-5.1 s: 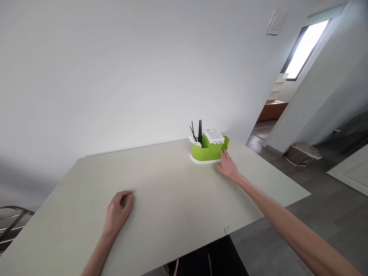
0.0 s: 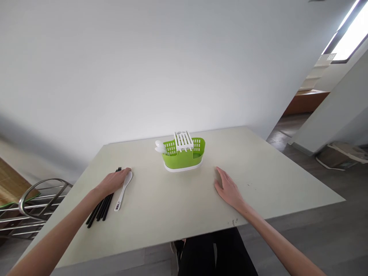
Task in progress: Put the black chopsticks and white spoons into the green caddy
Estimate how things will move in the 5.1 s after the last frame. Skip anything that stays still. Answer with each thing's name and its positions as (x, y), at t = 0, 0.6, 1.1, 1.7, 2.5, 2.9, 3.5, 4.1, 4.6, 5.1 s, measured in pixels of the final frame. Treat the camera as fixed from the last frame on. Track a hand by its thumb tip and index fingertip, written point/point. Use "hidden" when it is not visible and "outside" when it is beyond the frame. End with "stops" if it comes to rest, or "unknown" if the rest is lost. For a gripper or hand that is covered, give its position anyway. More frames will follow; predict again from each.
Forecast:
green utensil caddy: (183, 155) (183, 155) (183, 155) (183, 155) (183, 155) (183, 155) (183, 155) (179, 156) (143, 153) (124, 158)
white spoon: hidden hidden hidden (167, 145) (125, 194) (123, 195) (128, 189) stops
white spoon: hidden hidden hidden (168, 147) (137, 188) stops
left hand: (127, 176)/(130, 173) (161, 147)/(160, 140) (169, 148)/(166, 151) (162, 133)/(159, 142) (142, 171)/(137, 177) (146, 170)/(134, 178) (142, 160)/(133, 166) (149, 210)/(152, 198) (148, 212)/(151, 200) (147, 212)/(150, 201)
right hand: (217, 181)/(216, 168) (217, 180)/(215, 167) (217, 180)/(215, 168) (217, 180)/(214, 168) (217, 181)/(215, 170) (217, 181)/(214, 170) (217, 181)/(215, 170) (195, 171)/(189, 156) (157, 164)/(151, 155) (139, 170)/(131, 160)

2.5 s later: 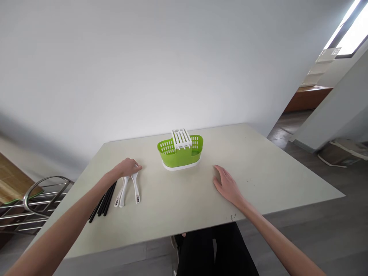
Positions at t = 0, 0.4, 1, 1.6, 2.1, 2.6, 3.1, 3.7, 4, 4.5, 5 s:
green utensil caddy: (181, 153) (181, 153) (181, 153) (178, 153) (141, 150) (123, 155) (126, 154) stops
left hand: (141, 168)/(136, 174) (145, 168)/(133, 175) (141, 157)/(132, 163) (148, 206)/(151, 195) (147, 208)/(150, 196) (146, 208)/(149, 197) (131, 210)/(134, 201) (124, 191)/(120, 183) (134, 200)/(125, 187) (126, 204)/(119, 192) (110, 202)/(101, 201)
right hand: (216, 177)/(214, 167) (216, 177)/(213, 167) (216, 178)/(214, 167) (193, 168)/(187, 153) (156, 162)/(150, 153) (138, 167)/(130, 157) (174, 174)/(166, 162) (214, 184)/(211, 171) (214, 183)/(212, 172) stops

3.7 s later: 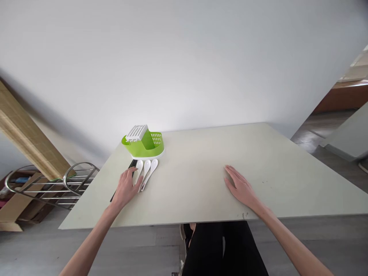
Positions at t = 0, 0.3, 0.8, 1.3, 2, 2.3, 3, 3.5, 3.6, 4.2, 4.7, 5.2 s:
black chopsticks: (131, 167) (131, 167) (131, 167) (127, 181) (120, 177) (125, 173) (181, 173) (177, 180) stops
white spoon: (138, 169) (138, 169) (138, 169) (138, 169) (138, 169) (138, 169) (138, 169) (138, 169) (138, 169) (148, 170) (196, 171) (205, 171)
white spoon: (145, 171) (145, 171) (145, 171) (145, 171) (145, 171) (145, 171) (145, 171) (145, 171) (145, 171) (151, 169) (201, 170) (209, 172)
white spoon: (151, 172) (151, 172) (151, 172) (151, 172) (151, 172) (151, 172) (151, 172) (151, 172) (151, 172) (153, 168) (203, 169) (211, 171)
left hand: (142, 176)/(138, 170) (149, 186)/(142, 174) (143, 188)/(137, 178) (130, 186)/(122, 184) (116, 195)/(112, 185) (123, 187)/(122, 184) (178, 182)/(174, 179) (152, 171)/(139, 166) (149, 172)/(131, 171) (148, 178)/(147, 177) (195, 178)/(191, 178) (203, 179)/(199, 178)

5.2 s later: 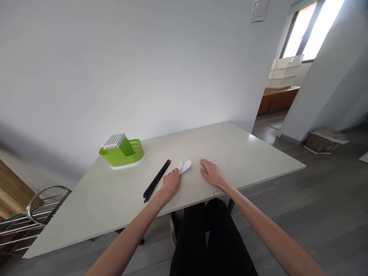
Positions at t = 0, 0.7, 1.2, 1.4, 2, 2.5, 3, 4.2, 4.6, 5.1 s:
green utensil caddy: (122, 153) (122, 153) (122, 153) (122, 153) (122, 153) (122, 153) (129, 153) (171, 146) stops
white spoon: (180, 167) (183, 163) (187, 165) (186, 165) (183, 169) stops
white spoon: (185, 167) (187, 165) (191, 167) (193, 168) (195, 168) (189, 171) stops
white spoon: (186, 166) (189, 165) (194, 168) (196, 168) (202, 173) (194, 176) stops
left hand: (180, 175)/(177, 175) (179, 170)/(178, 171) (187, 177)/(186, 176) (187, 176)/(186, 175) (192, 178)/(194, 177) (175, 161)/(173, 157) (124, 142)/(119, 138) (151, 157)/(150, 156) (157, 180)/(153, 179) (154, 180)/(151, 184)
right hand: (201, 169)/(199, 162) (202, 169)/(199, 161) (207, 165)/(204, 157) (207, 165)/(204, 157) (209, 164)/(207, 155) (209, 164)/(207, 156) (207, 164)/(206, 157) (207, 164)/(205, 158) (195, 154)/(190, 145) (191, 152)/(186, 146)

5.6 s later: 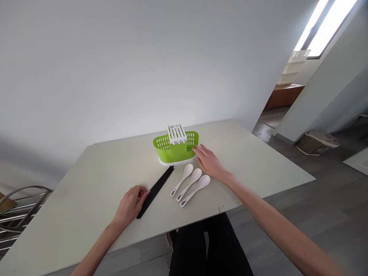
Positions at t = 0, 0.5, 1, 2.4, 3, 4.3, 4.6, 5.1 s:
pair of black chopsticks: hidden hidden hidden (147, 181) (154, 154) (163, 128) (165, 131) (167, 131)
left hand: (149, 191)/(146, 195) (149, 190)/(146, 195) (149, 189)/(146, 194) (136, 190)/(136, 195) (164, 164)/(162, 166) (166, 127)/(162, 128) (166, 131)/(164, 131) (153, 148)/(151, 149)
right hand: (197, 158)/(190, 149) (205, 160)/(203, 145) (213, 166)/(213, 154) (213, 167)/(212, 156) (170, 180)/(166, 182) (219, 165)/(215, 165) stops

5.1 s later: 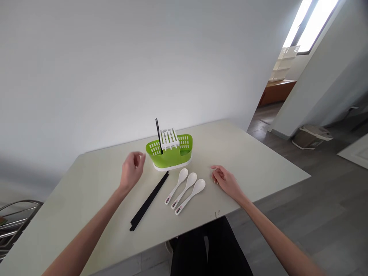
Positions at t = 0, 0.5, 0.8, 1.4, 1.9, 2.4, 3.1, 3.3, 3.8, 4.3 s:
pair of black chopsticks: hidden hidden (149, 197) (136, 193) (135, 168) (142, 166) (141, 148) (119, 121) (153, 137) (156, 137)
left hand: (146, 156)/(144, 156) (152, 191)/(148, 194) (153, 193)/(148, 194) (126, 200)/(125, 206) (140, 172)/(139, 172) (145, 166)/(147, 168) (142, 146)/(141, 148) (128, 124)/(124, 126) (155, 139)/(152, 139) (151, 138)/(149, 137)
right hand: (214, 171)/(211, 170) (214, 172)/(211, 171) (214, 172)/(211, 171) (214, 173)/(211, 171) (176, 185)/(172, 178) (164, 186)/(159, 192) (184, 178)/(177, 173) (206, 167)/(202, 162) (214, 168)/(212, 166) (215, 169)/(213, 166)

